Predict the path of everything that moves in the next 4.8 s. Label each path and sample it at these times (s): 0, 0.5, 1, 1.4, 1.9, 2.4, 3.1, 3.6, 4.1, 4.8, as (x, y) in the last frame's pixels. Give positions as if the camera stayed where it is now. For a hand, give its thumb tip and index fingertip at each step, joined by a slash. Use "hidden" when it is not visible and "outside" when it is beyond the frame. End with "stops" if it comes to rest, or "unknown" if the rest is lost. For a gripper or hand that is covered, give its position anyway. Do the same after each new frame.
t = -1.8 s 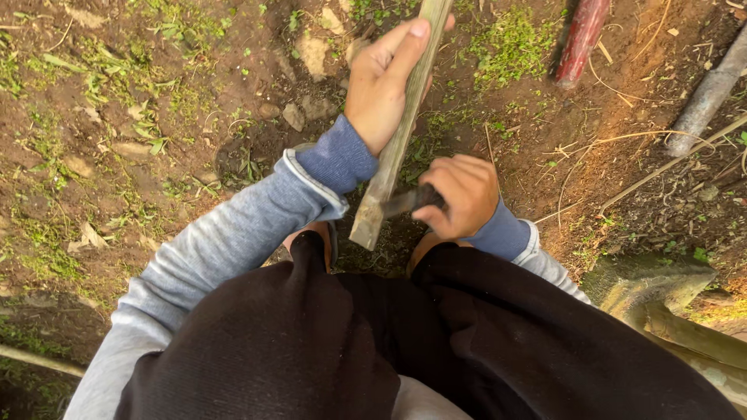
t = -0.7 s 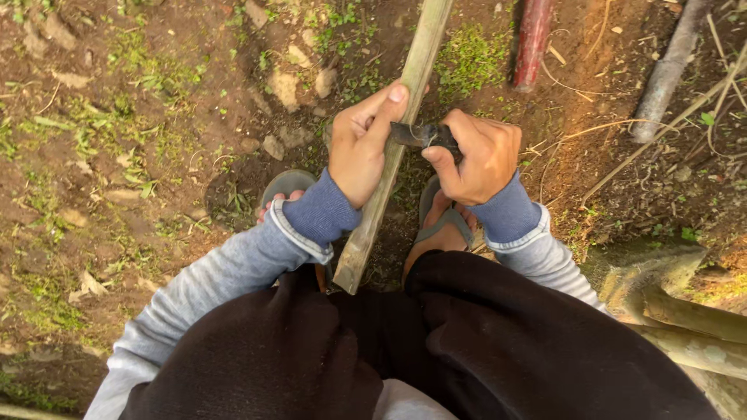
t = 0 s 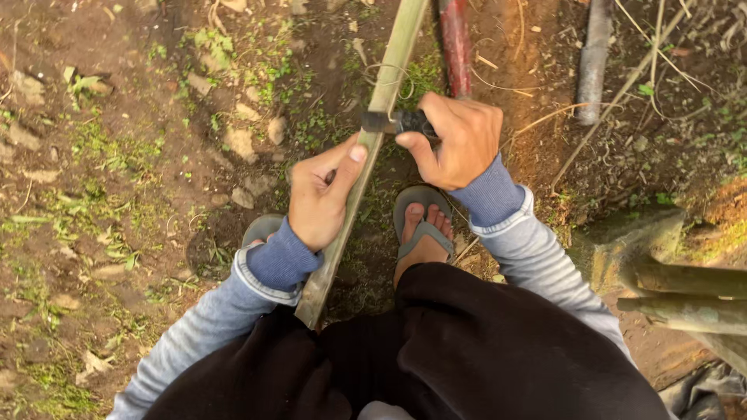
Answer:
flat bamboo strip: (378, 114) (512, 130) (478, 122) (447, 116) (437, 126) (452, 118) (364, 101) (331, 95) (319, 94) (287, 95)
black utility knife: (414, 121) (485, 101) (549, 83) (531, 88) (511, 97) (528, 85) (547, 71) (552, 90) (556, 108) (672, 70)
left hand: (360, 157)/(368, 137) (400, 217)/(408, 203) (402, 202)/(400, 181) (377, 194)/(392, 197) (376, 195)/(394, 192) (359, 212)/(379, 216) (332, 171)/(352, 170) (309, 169)/(331, 169) (302, 162)/(325, 162) (278, 163)/(304, 162)

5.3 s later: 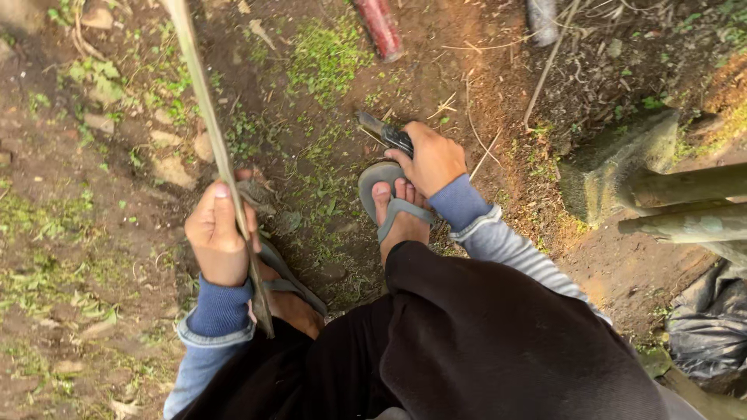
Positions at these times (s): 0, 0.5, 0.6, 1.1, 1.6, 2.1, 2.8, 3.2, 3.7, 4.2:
flat bamboo strip: (210, 117) (205, 85) (209, 78) (194, 84) (177, 111) (181, 121) (264, 117) (291, 85) (278, 69) (235, 85)
black utility knife: (397, 140) (471, 82) (469, 82) (514, 27) outside outside (319, 95) (335, 62) (326, 53) (308, 217)
left hand: (219, 186)/(249, 174) (224, 182)/(252, 173) (224, 181)/(254, 172) (218, 181)/(247, 170) (198, 179)/(210, 163) (191, 192)/(201, 160) (255, 174)/(259, 133) (274, 182)/(266, 136) (268, 185)/(291, 166) (244, 171)/(257, 142)
right hand: (389, 153)/(409, 138) (460, 97)/(482, 80) (463, 94)/(476, 81) (524, 46)/(537, 24) (333, 5)/outside outside (305, 116)/(295, 103) (300, 86)/(294, 65) (327, 64)/(310, 63) (295, 238)/(320, 203)

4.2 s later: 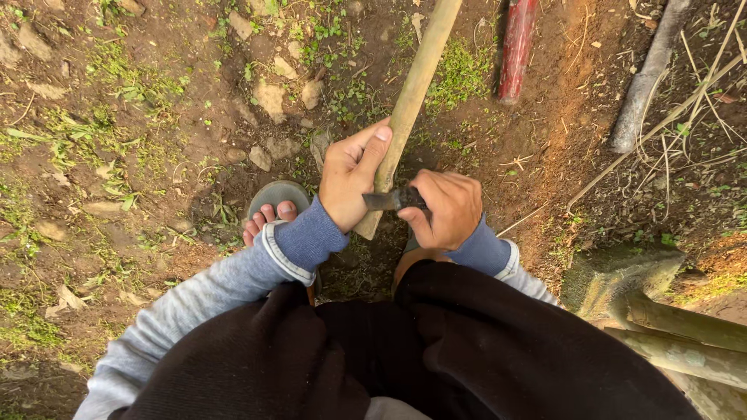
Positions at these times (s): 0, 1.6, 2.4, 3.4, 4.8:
flat bamboo strip: (426, 61) (529, 118) (510, 98) (441, 53) (515, 115)
black utility knife: (411, 198) hidden (623, 76) (424, 185) hidden
left hand: (387, 132)/(402, 114) (402, 194)/(419, 191) (406, 166)/(436, 186) (388, 135)/(403, 116) (393, 198)/(402, 184)
right hand: (397, 210)/(420, 192) outside (630, 87)/(590, 110) (406, 201)/(437, 189) outside

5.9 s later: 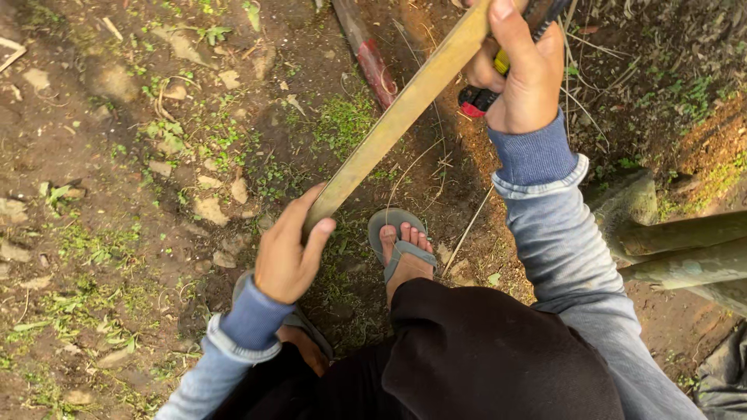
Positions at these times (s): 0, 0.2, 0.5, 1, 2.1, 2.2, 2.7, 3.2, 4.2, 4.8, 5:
flat bamboo strip: (420, 93) (385, 93) (383, 121) (367, 197) (291, 193) (205, 192) (113, 177) (208, 223) (280, 152) (341, 141) (318, 148)
black utility knife: (514, 52) (521, 32) (464, 83) hidden hidden hidden (436, 153) (432, 173) (379, 118) (394, 85) (379, 129)
left hand: (327, 219)/(318, 187) (314, 219)/(320, 197) (306, 242)/(317, 226) (308, 271)/(328, 269) (250, 272)/(280, 278) (195, 246)/(235, 239) (125, 222)/(144, 201) (224, 197)/(210, 171) (274, 178)/(279, 147) (315, 219)/(329, 200) (304, 209)/(319, 186)
right hand: (504, 7)/(484, 26) (528, 42)/(492, 31) (447, 90)/(471, 92) (537, 63)/(547, 91) (604, 76)/(593, 111) (538, 109)/(536, 129) (435, 164)/(453, 149) (419, 181)/(456, 169) (357, 133)/(348, 131) (367, 74)/(375, 92) (385, 136)/(369, 134)

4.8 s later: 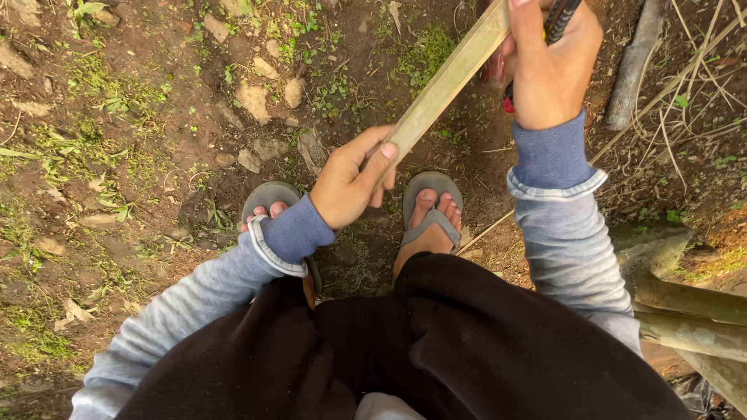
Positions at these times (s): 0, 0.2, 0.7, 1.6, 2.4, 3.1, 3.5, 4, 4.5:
flat bamboo strip: (455, 72) (425, 70) (470, 75) (482, 118) (504, 122) (430, 84) (391, 41) (376, 40) (413, 32)
black utility knife: (552, 29) (513, 75) (475, 123) (688, 19) (685, 93) (648, 86) (415, 160) (384, 202) (404, 177)
left hand: (388, 150)/(403, 135) (382, 133)/(401, 115) (395, 161)/(415, 149) (371, 199)/(394, 203) (355, 193)/(362, 175) (351, 166)/(355, 164) (364, 99)/(368, 75) (350, 88)/(365, 64) (372, 108)/(390, 86)
right hand: (531, 2)/(520, 30) (521, 86)/(491, 77) (456, 131)/(480, 134) (661, 40)/(665, 54) (717, 52)/(672, 68) (695, 50)/(641, 63) (412, 168)/(414, 156) (373, 221)/(395, 192) (389, 194)/(424, 167)

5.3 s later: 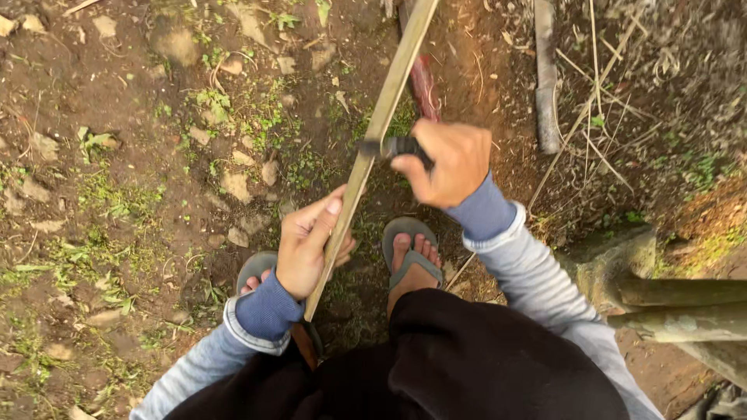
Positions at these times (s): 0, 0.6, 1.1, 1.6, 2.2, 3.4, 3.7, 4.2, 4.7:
flat bamboo strip: (379, 124) (409, 134) (374, 116) (349, 114) (404, 144) (289, 152) (300, 128) (303, 186) (321, 215)
black utility knife: (406, 147) (550, 29) (452, 132) (360, 231) hidden (364, 213) (404, 183) (470, 134) (411, 159)
left hand: (335, 209)/(361, 194) (339, 233)/(358, 219) (332, 209)/(335, 191) (321, 192)/(330, 173) (340, 239)/(350, 225) (280, 166)/(272, 149) (241, 179)/(216, 137) (304, 198)/(298, 187) (326, 221)/(322, 205)
right hand: (398, 160)/(428, 155) (537, 24)/(545, 20) (505, 79)/(501, 94) (344, 247)/(370, 222) (519, 35)/(527, 54) (336, 227)/(338, 215) (384, 184)/(383, 170) (438, 138)/(451, 127) (419, 147)/(440, 153)

